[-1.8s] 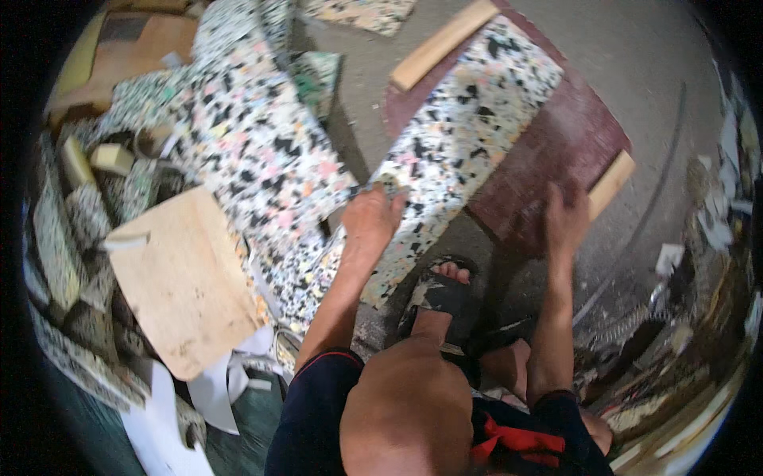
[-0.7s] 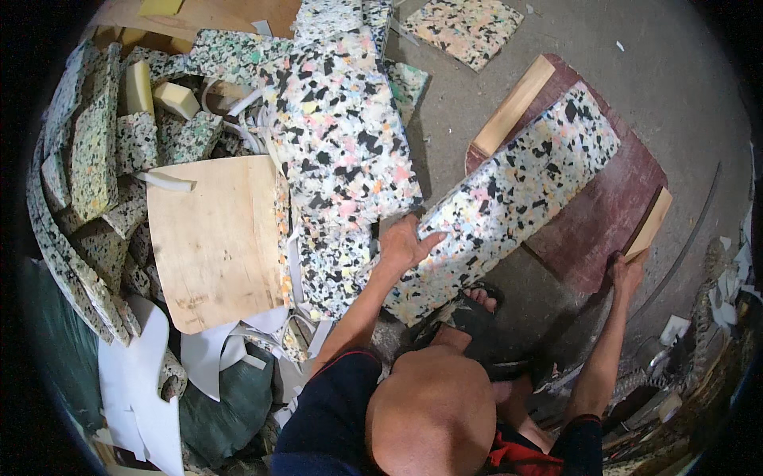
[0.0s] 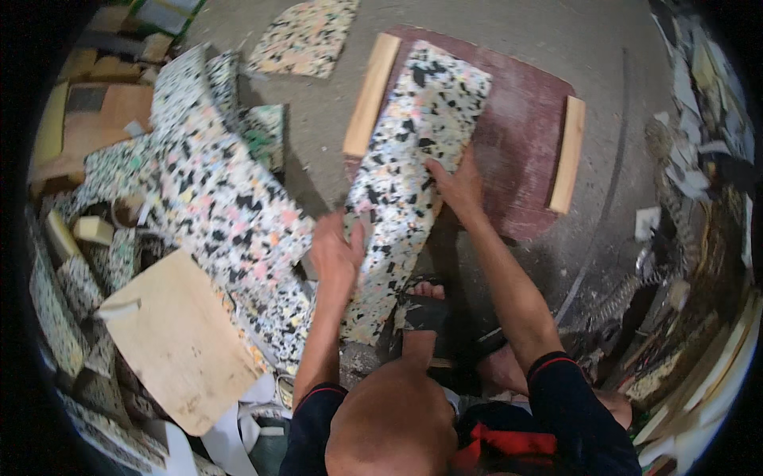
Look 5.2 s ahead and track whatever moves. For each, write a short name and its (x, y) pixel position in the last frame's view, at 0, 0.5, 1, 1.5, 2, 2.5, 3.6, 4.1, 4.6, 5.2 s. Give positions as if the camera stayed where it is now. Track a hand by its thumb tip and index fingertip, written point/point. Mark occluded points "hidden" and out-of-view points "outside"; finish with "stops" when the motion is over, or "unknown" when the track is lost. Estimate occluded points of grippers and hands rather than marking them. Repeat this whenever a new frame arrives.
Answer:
long speckled foam strip: (403, 176) (406, 177) (404, 178) (408, 177) (407, 175) (398, 188) (402, 177) (397, 180) (392, 192) (389, 189)
wide speckled foam piece: (229, 205) (229, 205) (229, 205) (229, 205) (229, 205) (229, 205) hidden hidden (232, 198) (237, 182)
left hand: (357, 220)/(337, 209) (375, 140)/(349, 126) (372, 144)/(345, 125) (372, 139)/(344, 126) (372, 145)/(346, 129) (364, 183)/(345, 194) (414, 168)/(397, 132) (419, 167)/(405, 132) (230, 222)/(193, 240) (231, 233)/(208, 226)
right hand: (430, 163)/(458, 142) (424, 158)/(453, 132) (426, 134)/(464, 113) (427, 137)/(468, 110) (397, 100)/(401, 71) (401, 96)/(407, 67) (400, 104)/(407, 76) (413, 129)/(412, 104) (408, 146)/(416, 115) (403, 147)/(411, 118)

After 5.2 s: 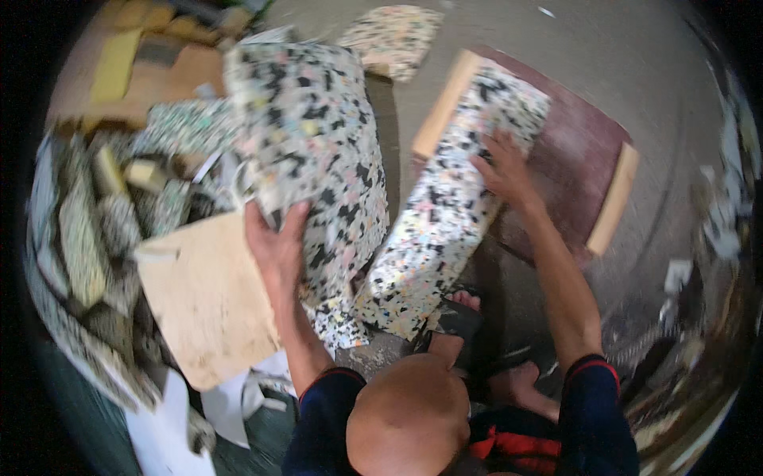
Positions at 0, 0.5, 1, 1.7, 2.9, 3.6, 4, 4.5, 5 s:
long speckled foam strip: (451, 196) (478, 183) (478, 183) (478, 183) (478, 183) (474, 167) (471, 169) (470, 172) (467, 174)
wide speckled foam piece: (312, 161) (525, 206) (550, 194) (558, 193) (558, 191) (561, 187) (560, 190) stops
left hand: (299, 205)/(277, 194) (483, 204)/(482, 188) (522, 176)/(518, 174) (526, 173)/(518, 169) (523, 172)/(511, 175) (527, 112)/(526, 90) (522, 108)/(518, 83) (532, 94)/(525, 82) (527, 92)/(522, 85)
right hand: (470, 160)/(479, 135) (558, 242)/(554, 237) (569, 242)/(580, 248) (575, 251)/(583, 259) (575, 248)/(589, 250) (533, 134)/(539, 117) (538, 142)/(546, 130) (533, 138)/(541, 128) (533, 139)/(541, 128)

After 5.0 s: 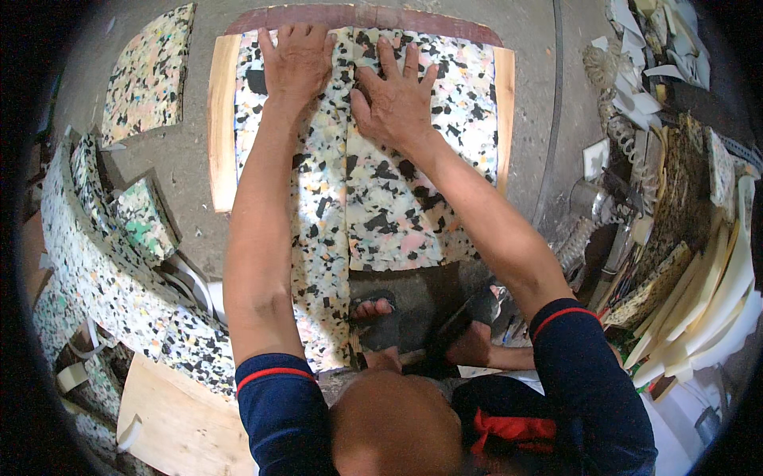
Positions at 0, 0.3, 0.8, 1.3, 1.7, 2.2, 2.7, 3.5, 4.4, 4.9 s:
left hand: (328, 36)/(319, 30) (326, 38)/(320, 29) (334, 41)/(335, 12) (326, 140)/(312, 107) (318, 141)/(306, 108) (342, 142)/(303, 103) (340, 142)/(302, 104) (342, 142)/(304, 102) (461, 46)/(441, 38) (448, 110)/(439, 77)
right hand: (356, 95)/(362, 74) (354, 93)/(362, 58) (355, 93)/(364, 55) (367, 155)/(373, 112) (371, 148)/(384, 106) (383, 136)/(411, 96) (415, 116)/(461, 98) (392, 187)/(427, 140) (393, 192)/(434, 141) (393, 186)/(440, 141)

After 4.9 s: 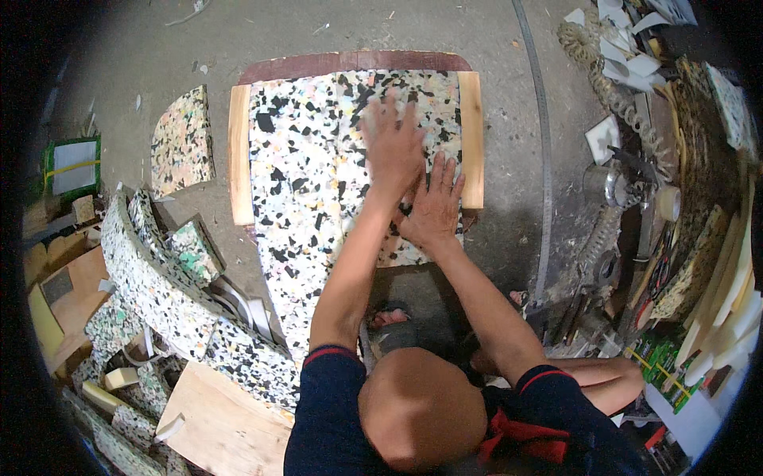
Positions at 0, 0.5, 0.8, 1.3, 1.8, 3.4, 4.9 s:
left hand: (423, 130)/(407, 103) (396, 162)/(367, 131) (324, 153)/(290, 131) (322, 153)/(285, 132) (318, 155)/(280, 132) (376, 206)/(347, 173) (442, 167)/(416, 133)
right hand: (392, 207)/(424, 159) (409, 213)/(439, 170) (411, 212)/(440, 169) (405, 226)/(423, 184) (397, 231)/(409, 191) (349, 134)/(357, 94) (421, 89)/(454, 73)

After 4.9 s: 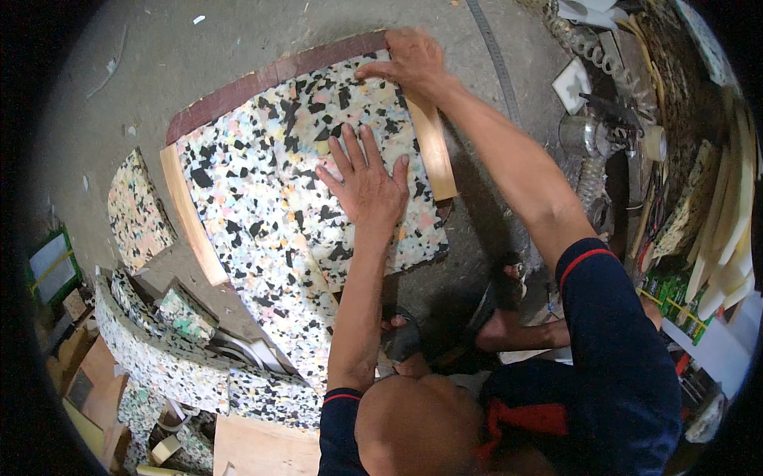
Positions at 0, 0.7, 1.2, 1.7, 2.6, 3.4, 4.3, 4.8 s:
wide speckled foam piece: (358, 164) (365, 176) (358, 185) (360, 183) (356, 170) (359, 164) stops
left hand: (401, 161)/(364, 132) (360, 62)/(338, 61) (361, 59)/(341, 42) (398, 152)/(396, 121) (395, 139)/(390, 109) (363, 215)/(338, 189) (285, 201)/(237, 192) (285, 150)/(245, 132)
right hand: (357, 81)/(391, 51) (398, 117)/(428, 95) (418, 117)/(426, 103) (419, 197)/(448, 193) (414, 208)/(456, 186) (369, 172)/(376, 135) (353, 170)/(357, 126) (356, 178)/(355, 136)

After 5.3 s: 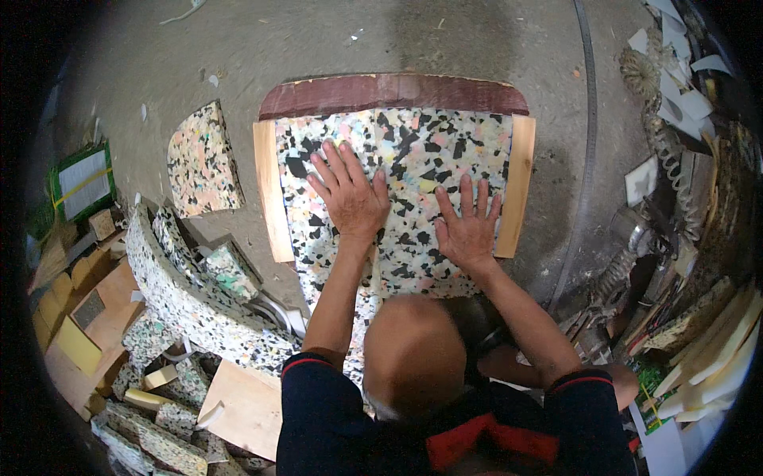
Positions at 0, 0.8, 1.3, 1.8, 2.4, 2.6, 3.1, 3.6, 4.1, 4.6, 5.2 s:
left hand: (379, 171)/(341, 145) (383, 187)/(345, 163) (375, 185)/(331, 161) (376, 184)/(334, 161) (369, 157)/(334, 127) (364, 150)/(332, 124) (353, 154)/(326, 128) (350, 157)/(322, 130) (376, 150)/(321, 119) (374, 139)/(318, 114) (372, 139)/(316, 115)
right hand: (437, 222)/(439, 188) (456, 225)/(448, 199) (322, 145)/(329, 118) (323, 136)/(317, 120) (402, 124)/(410, 97) (398, 131)/(404, 113) (394, 133)/(400, 117) (391, 136)/(395, 116) (439, 159)/(464, 122) (437, 152)/(465, 115) (419, 202)/(452, 158)

